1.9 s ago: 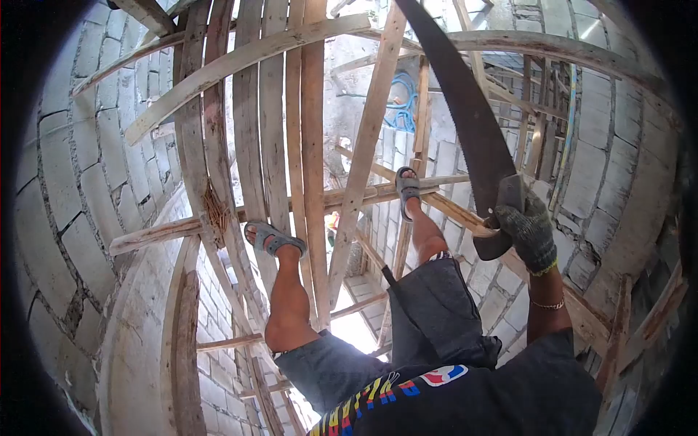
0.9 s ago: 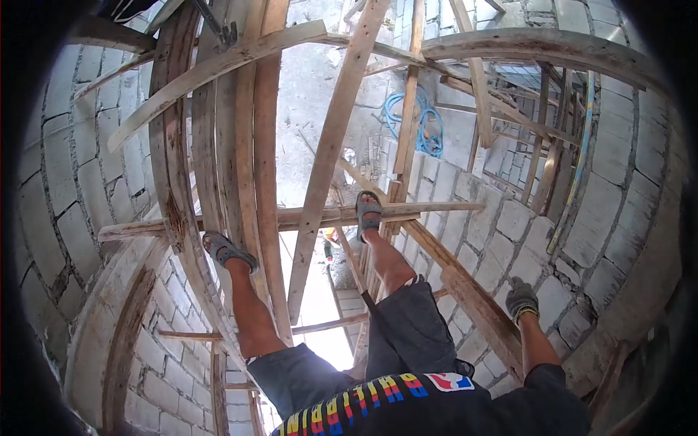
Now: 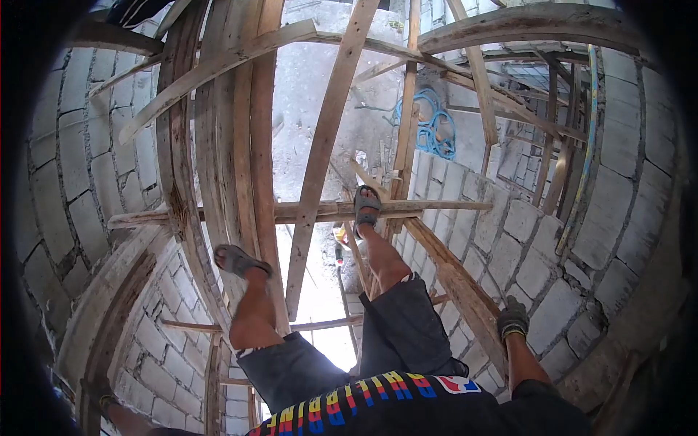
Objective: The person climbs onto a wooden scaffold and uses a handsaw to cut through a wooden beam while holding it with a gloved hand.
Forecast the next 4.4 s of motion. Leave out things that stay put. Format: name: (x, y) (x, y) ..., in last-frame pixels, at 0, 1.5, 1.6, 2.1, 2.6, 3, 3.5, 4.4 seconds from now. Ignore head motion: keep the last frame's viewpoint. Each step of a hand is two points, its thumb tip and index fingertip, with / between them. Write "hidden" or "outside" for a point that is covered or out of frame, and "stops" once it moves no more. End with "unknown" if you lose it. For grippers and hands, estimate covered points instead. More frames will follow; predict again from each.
handsaw with a long dark blade: hidden hidden hidden hidden (485, 128) (364, 171) (361, 179) (354, 178)
left hand: (94, 332)/(85, 336) (186, 310)/(161, 315) (221, 272)/(190, 274) (269, 233)/(262, 231) (292, 199)/(286, 200) (304, 212)/(297, 211) (311, 213)/(303, 211) (272, 134)/(271, 133)
right hand: (501, 311)/(509, 300) (491, 295)/(496, 285) (486, 289)/(490, 282) (487, 272)/(487, 264) (499, 192)/(503, 177) (414, 191)/(399, 184) (410, 216)/(402, 199) (403, 202)/(385, 185)

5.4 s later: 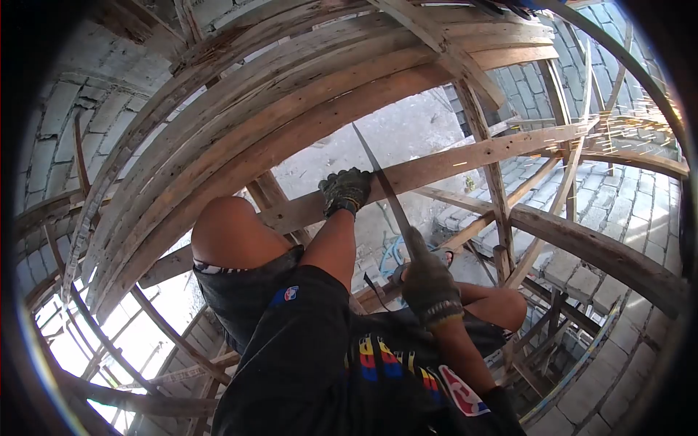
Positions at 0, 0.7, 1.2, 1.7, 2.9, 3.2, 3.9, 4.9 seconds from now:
handsaw with a long dark blade: (392, 198) (405, 219) (406, 219) (402, 216) (377, 164) (391, 202) (377, 166) (379, 165)
left hand: (368, 181)/(357, 178) (368, 210)/(357, 182) stops
right hand: (410, 280)/(414, 238) (426, 293)/(426, 250) (424, 293)/(423, 248) (420, 291)/(420, 251) (396, 216)/(390, 183) (413, 266)/(408, 227) (397, 215)/(392, 184) (398, 222)/(394, 187)

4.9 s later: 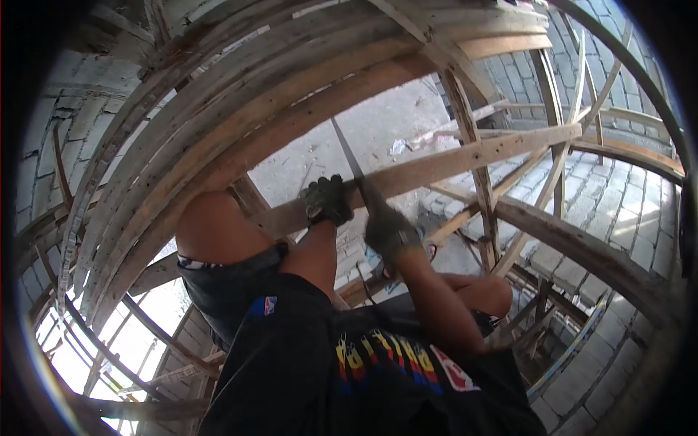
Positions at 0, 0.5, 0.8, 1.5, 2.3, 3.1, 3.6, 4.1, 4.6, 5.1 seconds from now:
handsaw with a long dark blade: (356, 168) (356, 175) (357, 174) (359, 182) (355, 170) (363, 185) (359, 176) (351, 164) stops
right hand: (376, 227)/(372, 190) (374, 226)/(371, 189) (378, 229)/(374, 190) (381, 241)/(377, 199) (374, 217)/(370, 177) (377, 236)/(389, 206) (374, 231)/(378, 199) (371, 218)/(370, 189) (370, 211)/(369, 177) (368, 208)/(367, 174)

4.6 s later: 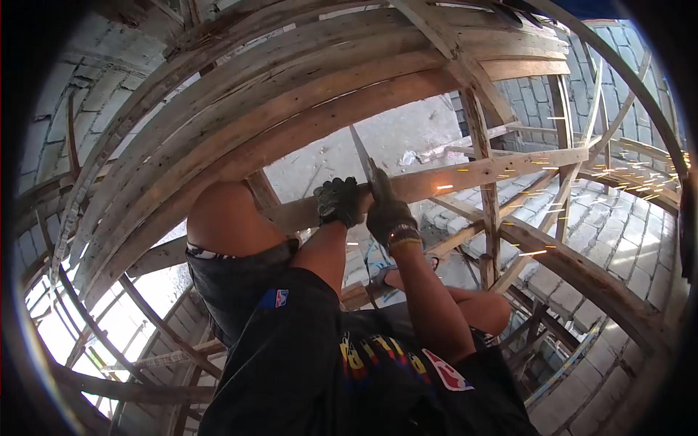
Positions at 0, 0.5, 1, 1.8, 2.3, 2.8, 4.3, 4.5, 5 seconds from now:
handsaw with a long dark blade: (368, 166) (369, 167) (367, 166) (375, 194) (376, 195) (371, 183) (373, 180) (377, 198) (380, 203)
right hand: (382, 217)/(385, 184) (380, 214)/(383, 180) (378, 208)/(381, 176) (393, 258)/(397, 221) (391, 255)/(394, 219) (390, 247)/(394, 215) (383, 225)/(385, 191) (390, 260)/(397, 225) (396, 270)/(400, 235)

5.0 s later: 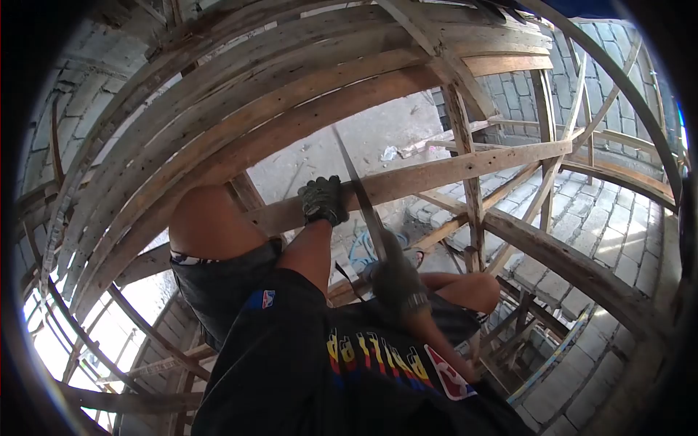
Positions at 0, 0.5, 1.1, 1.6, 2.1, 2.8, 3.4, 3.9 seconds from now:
handsaw with a long dark blade: (364, 199) (364, 204) (368, 216) (366, 209) (366, 210) (353, 171) (364, 204) (368, 213)
right hand: (383, 266)/(385, 231) (382, 276)/(384, 239) (392, 284)/(393, 246) (387, 279)/(390, 241) (382, 280)/(387, 245) (366, 225)/(368, 191) (383, 275)/(386, 239) (385, 276)/(387, 241)

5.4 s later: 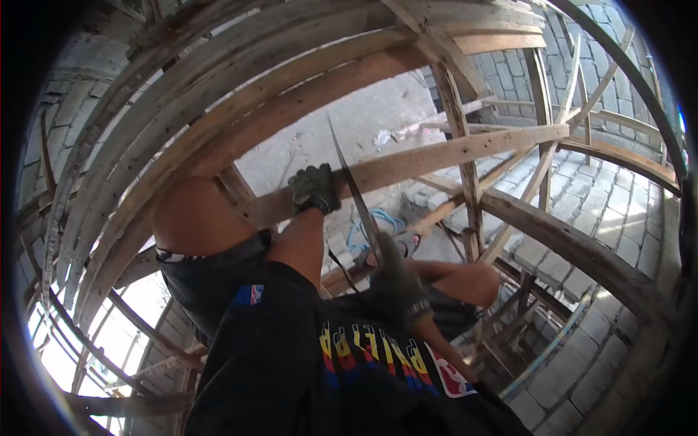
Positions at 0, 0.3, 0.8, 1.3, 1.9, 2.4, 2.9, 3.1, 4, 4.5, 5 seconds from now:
handsaw with a long dark blade: (357, 197) (342, 156) (341, 153) (342, 157) (351, 180) (352, 183) (352, 187) (348, 178) (358, 205) (359, 207) (357, 199)
right hand: (378, 267)/(379, 227) (360, 213)/(358, 176) (357, 212)/(358, 176) (362, 214)/(361, 177) (373, 246)/(373, 204) (375, 255)/(377, 214) (374, 252)/(376, 209) (366, 235)/(366, 193) (381, 281)/(382, 239) (379, 274)/(383, 231) (376, 253)/(378, 210)

